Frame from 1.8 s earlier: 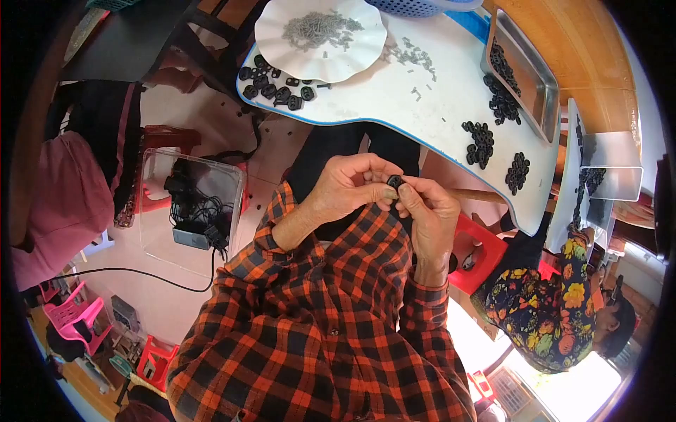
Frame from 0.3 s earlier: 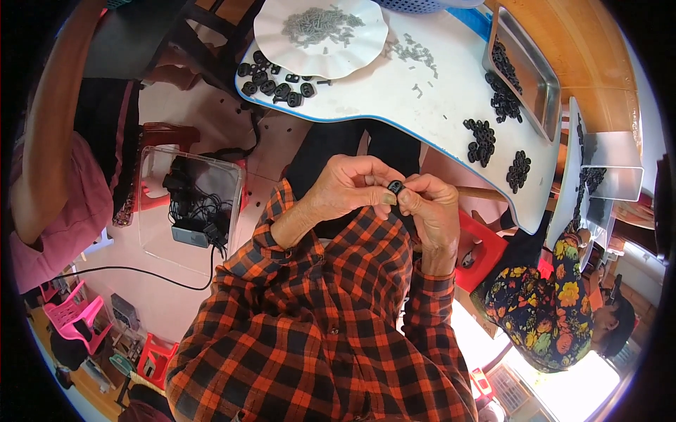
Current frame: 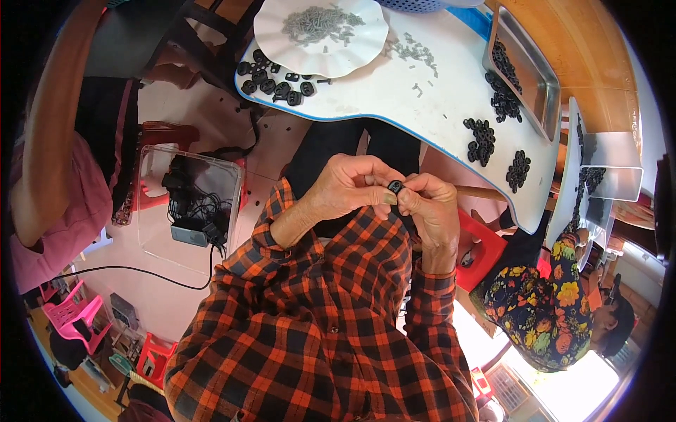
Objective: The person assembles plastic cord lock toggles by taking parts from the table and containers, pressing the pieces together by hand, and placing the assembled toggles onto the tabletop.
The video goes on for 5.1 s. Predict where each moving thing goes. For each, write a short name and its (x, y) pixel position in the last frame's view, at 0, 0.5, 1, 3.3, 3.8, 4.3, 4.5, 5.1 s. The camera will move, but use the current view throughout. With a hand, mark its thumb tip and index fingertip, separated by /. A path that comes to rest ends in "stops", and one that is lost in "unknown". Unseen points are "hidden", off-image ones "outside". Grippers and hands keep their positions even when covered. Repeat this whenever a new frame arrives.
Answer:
black cord lock toggle: (395, 187) (397, 192) (396, 192) (393, 195) (394, 201) (396, 188) stops
left hand: (391, 196)/(400, 180) (394, 201)/(403, 188) (395, 203)/(403, 190) (390, 204)/(400, 188) (394, 213)/(402, 198) (394, 202)/(402, 180) (394, 204)/(402, 182) (392, 198)/(401, 180)
right hand: (401, 192)/(402, 189) (401, 198)/(403, 195) (400, 198)/(401, 195) (402, 197)/(400, 199) (398, 202)/(402, 205) (404, 192)/(400, 195) stops

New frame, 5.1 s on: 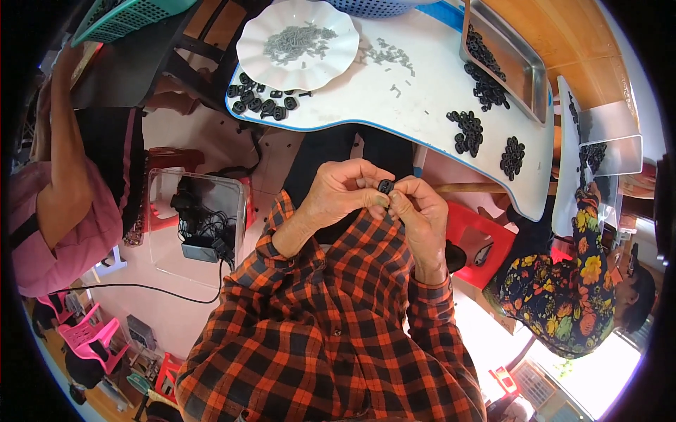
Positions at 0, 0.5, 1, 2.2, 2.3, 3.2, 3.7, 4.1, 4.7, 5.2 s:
black cord lock toggle: (386, 187) (393, 187) (401, 193) (416, 190) (414, 190) (415, 178) (411, 177) (408, 176) (403, 172) (405, 134)
left hand: (383, 196)/(390, 178) (389, 196)/(399, 179) (399, 201)/(408, 182) (415, 201)/(419, 184) (415, 200)/(419, 183) (410, 182)/(421, 168) (409, 185)/(417, 168) (406, 180)/(415, 170) (401, 177)/(412, 164) (402, 140)/(407, 128)
right hand: (394, 194)/(392, 195) (404, 195)/(405, 188) (411, 198)/(410, 194) (424, 198)/(424, 193) (424, 196)/(420, 190) (427, 183)/(419, 185) (422, 184)/(418, 184) (420, 183)/(415, 183) (413, 179)/(408, 180) (413, 181)/(410, 182)

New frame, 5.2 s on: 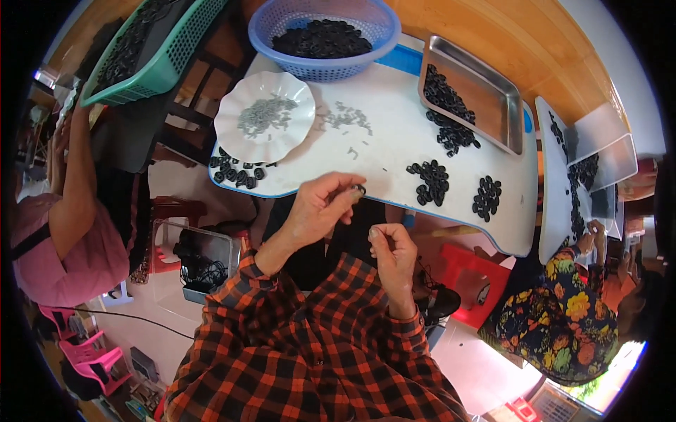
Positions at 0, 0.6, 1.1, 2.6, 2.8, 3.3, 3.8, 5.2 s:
black cord lock toggle: (360, 190) (313, 49) hidden hidden hidden hidden hidden hidden
small black toggle plunger: hidden hidden hidden hidden hidden (390, 183) (388, 186) (375, 201)
tiny metal spring: hidden hidden (354, 154) (354, 154) hidden hidden hidden (367, 199)
left hand: (357, 196)/(363, 184) (320, 63)/(317, 50) (349, 197)/(350, 189) (354, 204)/(352, 197) (348, 170)/(346, 163) (347, 167)/(350, 157) (349, 169)/(351, 163) (360, 200)/(368, 203)
right hand: (375, 231)/(374, 232) (388, 223)/(389, 224) (420, 177)/(422, 171) (402, 175)/(406, 174) (401, 178)/(404, 176) (397, 189)/(399, 181) (393, 193)/(396, 187) (379, 208)/(382, 196)

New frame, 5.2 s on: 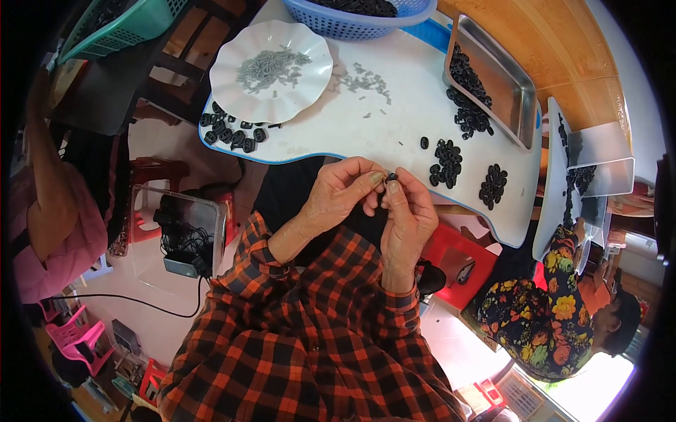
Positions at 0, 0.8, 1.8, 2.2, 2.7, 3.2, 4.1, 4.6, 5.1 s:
small black toggle plunger: (392, 177) (387, 180) (385, 185) (387, 186) (390, 191) (415, 195) (416, 197) (410, 197) (403, 195)
black oval toggle housing: (425, 142) (425, 142) (425, 142) (425, 142) (425, 142) (425, 142) (413, 172) (393, 182) (386, 185)
left hand: (376, 175)/(384, 179) (374, 175)/(383, 179) (376, 181)/(381, 188) (377, 182)/(384, 184) (384, 189)/(386, 195) (407, 167)/(411, 158) (409, 183)/(416, 164) (385, 186)/(400, 168) (379, 187)/(394, 172)
right hand: (396, 186)/(399, 173) (392, 187)/(394, 177) (388, 192)/(390, 188) (395, 197)/(396, 184) (393, 197)/(396, 192) (416, 203)/(419, 198) (420, 205)/(422, 200) (412, 208)/(415, 202) (404, 205)/(407, 198)

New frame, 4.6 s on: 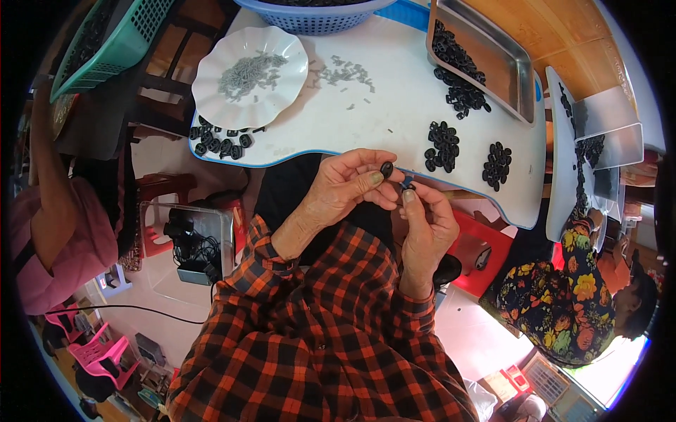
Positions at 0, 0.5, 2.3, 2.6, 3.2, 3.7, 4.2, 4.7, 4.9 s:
small black toggle plunger: (407, 184) (399, 182) hidden (384, 183) (382, 183) (383, 184) (382, 184) hidden hidden
black oval toggle housing: (387, 170) (381, 173) (372, 176) (372, 177) (375, 176) (375, 178) (376, 180) stops
left hand: (378, 175)/(393, 154) (372, 176)/(387, 159) (371, 188)/(379, 162) (371, 189)/(379, 164) (371, 188)/(381, 167) (372, 190)/(381, 167) (372, 189)/(380, 168) (371, 190)/(379, 175) (369, 192)/(377, 176)

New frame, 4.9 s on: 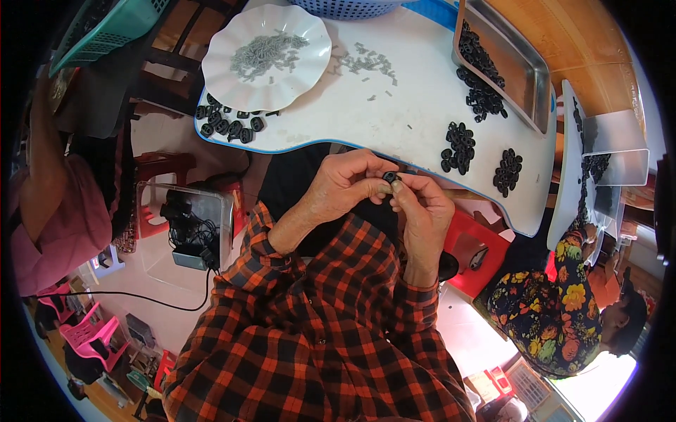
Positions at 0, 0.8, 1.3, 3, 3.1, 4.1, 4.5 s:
black oval toggle housing: (390, 177) (394, 191) (395, 195) hidden hidden hidden hidden
left hand: (385, 185)/(394, 170) (388, 197)/(397, 183) (392, 203)/(400, 191) (388, 116)/(388, 112) (391, 127)/(391, 123) (401, 182)/(406, 181) (397, 175)/(401, 176)
right hand: (401, 183)/(400, 178) (400, 195)/(401, 192) (401, 198)/(403, 199) (401, 187)/(403, 187) (405, 185)/(407, 183) (414, 183)/(415, 179) (455, 140)/(458, 135)

